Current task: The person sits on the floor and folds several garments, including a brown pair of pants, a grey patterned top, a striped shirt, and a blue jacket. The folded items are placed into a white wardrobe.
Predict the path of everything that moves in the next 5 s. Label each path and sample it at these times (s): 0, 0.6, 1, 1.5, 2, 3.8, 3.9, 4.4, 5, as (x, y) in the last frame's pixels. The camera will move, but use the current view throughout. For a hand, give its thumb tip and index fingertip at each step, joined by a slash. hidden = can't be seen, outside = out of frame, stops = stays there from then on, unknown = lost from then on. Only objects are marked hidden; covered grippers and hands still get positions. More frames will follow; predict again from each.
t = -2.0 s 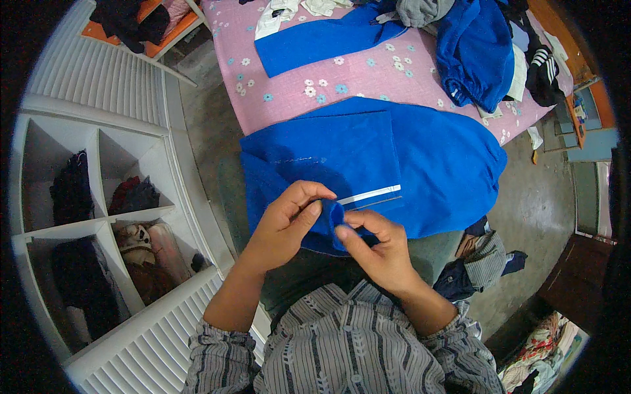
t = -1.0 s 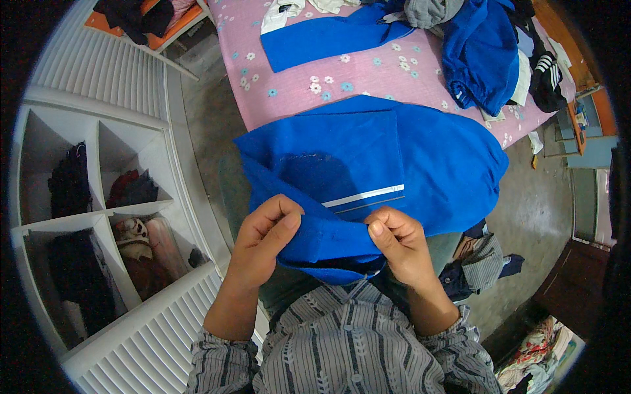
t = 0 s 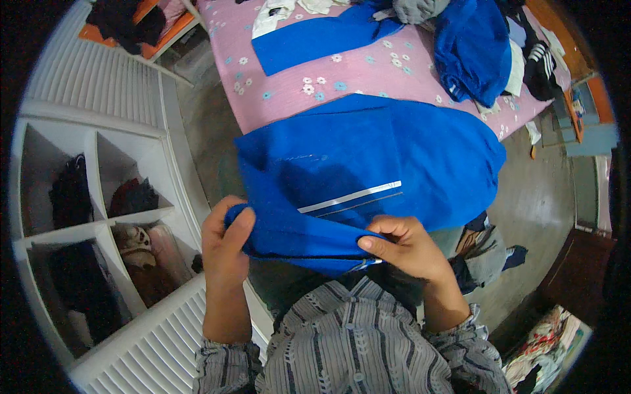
blue track pants with white stripe: (378, 165) (381, 166) (380, 166) (379, 166) (380, 166) (379, 166) (379, 166) (372, 166) (365, 168)
left hand: (250, 213)/(250, 210) (300, 265)/(302, 249) (320, 243)/(315, 249) (280, 234)/(277, 243) (272, 229)/(273, 233) (341, 244)/(342, 241) (340, 245)/(341, 242) (306, 268)/(300, 251) (310, 239)/(308, 222)
right hand: (361, 246)/(364, 246) (362, 228)/(357, 238) (363, 247)/(359, 232) (370, 248)/(361, 245) (371, 248)/(365, 246) (355, 243)/(353, 233) (353, 245)/(352, 236) (392, 221)/(391, 231) (330, 251)/(338, 252)

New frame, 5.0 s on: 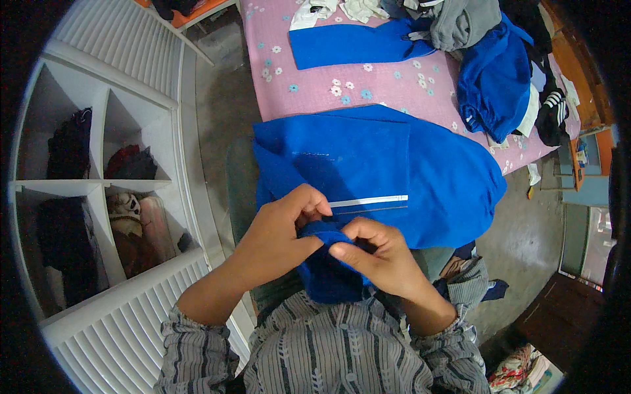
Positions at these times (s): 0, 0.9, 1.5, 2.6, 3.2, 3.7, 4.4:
left hand: (319, 235)/(320, 217) (316, 200)/(311, 198) (309, 180)/(310, 182) (346, 274)/(343, 243) (334, 303)/(338, 296) (329, 305)/(333, 295) (339, 261)/(321, 232)
right hand: (339, 248)/(345, 251) (344, 245)/(335, 255) (358, 239)/(347, 257) (352, 242)/(348, 253) (372, 214)/(368, 228) (391, 207)/(383, 214) (390, 216)/(387, 213)

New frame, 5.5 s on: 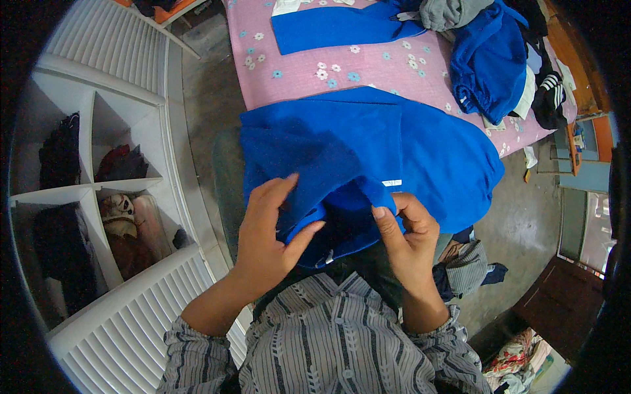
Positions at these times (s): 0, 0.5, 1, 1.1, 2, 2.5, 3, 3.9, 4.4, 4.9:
blue track pants with white stripe: (378, 161) (378, 161) (392, 162) (395, 163) (394, 162) (382, 159) (376, 160) (381, 160) (388, 161) (384, 163)
left hand: (309, 221)/(290, 181) (286, 199)/(286, 163) (211, 175)/(225, 152) (227, 160)/(241, 141) (338, 141)/(327, 135) (318, 148)/(315, 146) (318, 154)/(313, 151) (294, 199)/(299, 185) (318, 119)/(315, 110) (389, 121)/(386, 97)
right hand: (376, 211)/(378, 203) (368, 225)/(370, 204) (343, 271)/(339, 246) (345, 267)/(337, 251) (378, 217)/(378, 209) (398, 260)/(391, 253) (409, 269)/(398, 264) (362, 263)/(360, 250) (369, 243)/(374, 234) (392, 194)/(386, 199)

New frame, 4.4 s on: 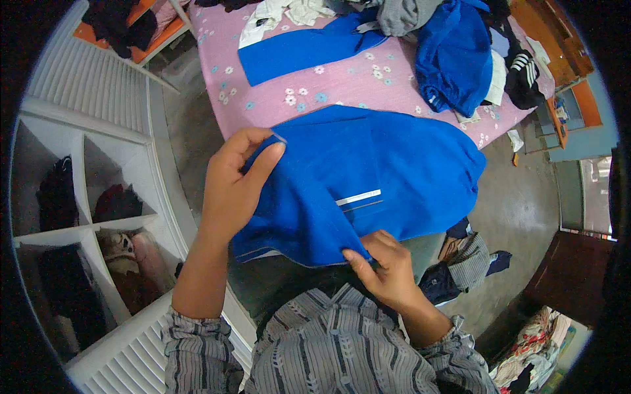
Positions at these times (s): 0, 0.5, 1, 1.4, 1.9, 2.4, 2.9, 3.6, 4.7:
blue track pants with white stripe: (355, 175) (360, 176) (354, 176) (359, 176) (323, 179) (308, 183) (332, 188) (333, 182) (356, 178)
left hand: (282, 148)/(279, 140) (358, 136)/(351, 112) (300, 236)/(305, 205) (344, 222)/(335, 182) (117, 235)/(124, 222) (111, 233)/(117, 221) (200, 245)/(208, 237) (120, 245)/(124, 238) (324, 245)/(318, 197)
right hand: (351, 255)/(356, 246) (374, 204)/(369, 210) (384, 193)/(383, 184) (354, 186)/(359, 185) (479, 196)/(470, 197) (527, 176)/(514, 167) (489, 205)/(478, 202) (524, 186)/(512, 175) (480, 197)/(469, 190)

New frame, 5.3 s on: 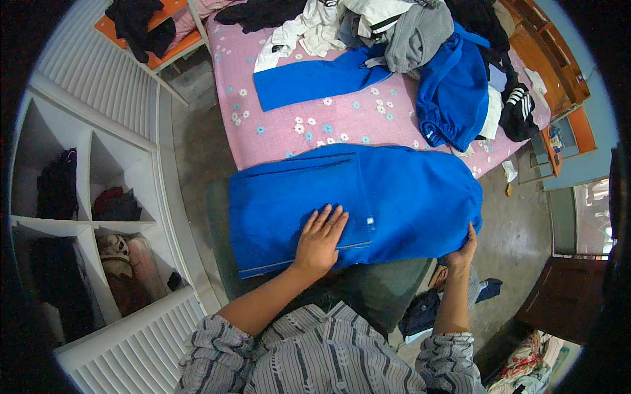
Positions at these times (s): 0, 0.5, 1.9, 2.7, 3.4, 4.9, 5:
blue track pants with white stripe: (355, 205) (365, 203) (297, 216) (281, 219) (229, 213) (132, 176) (121, 173)
left hand: (334, 246)/(346, 215) (315, 223)/(315, 206) (253, 255)/(257, 245) (261, 254)/(279, 241) (216, 254)/(219, 225) (115, 181)/(127, 171) (107, 175)/(119, 165)
right hand: (469, 222)/(458, 215) (472, 205)/(467, 199) (360, 217)/(365, 211) (335, 251)/(328, 226) (302, 256)/(300, 251) (294, 205)/(293, 175) (294, 206)/(293, 175)

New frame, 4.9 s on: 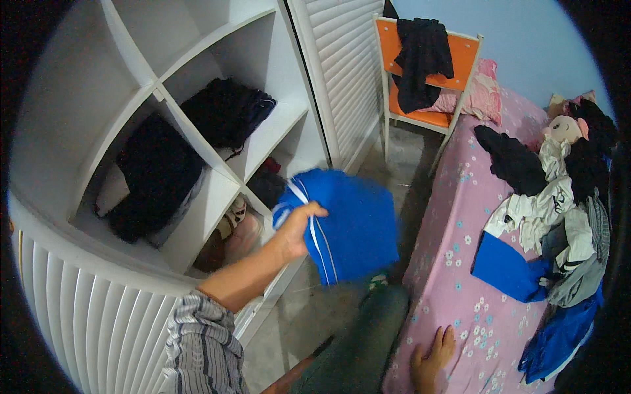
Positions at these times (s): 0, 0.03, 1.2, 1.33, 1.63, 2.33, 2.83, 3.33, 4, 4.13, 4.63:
blue track pants with white stripe: (345, 225) (337, 211) (217, 107) stops
blue track pants with white stripe: (509, 272) (509, 272) (509, 272) (509, 272) (509, 272) (503, 361) (467, 351) (477, 377) (461, 363) (448, 348) (406, 354)
left hand: (328, 214)/(337, 207) (323, 199)/(334, 194) (275, 135)/(268, 127) (363, 206)/(365, 193) (431, 346)/(439, 333) (474, 355)/(473, 354) (293, 340)/(306, 317) (290, 318)/(295, 302) (394, 368)/(400, 359) (373, 373)/(377, 356) (317, 320)/(337, 315)
right hand: (421, 348)/(442, 329) (421, 349)/(442, 330) (413, 356)/(433, 339) (413, 353)/(432, 336) (476, 317)/(486, 314) (422, 389)/outside (451, 393)/(434, 380) outside/(522, 383) outside/(371, 393) outside outside/(469, 377)

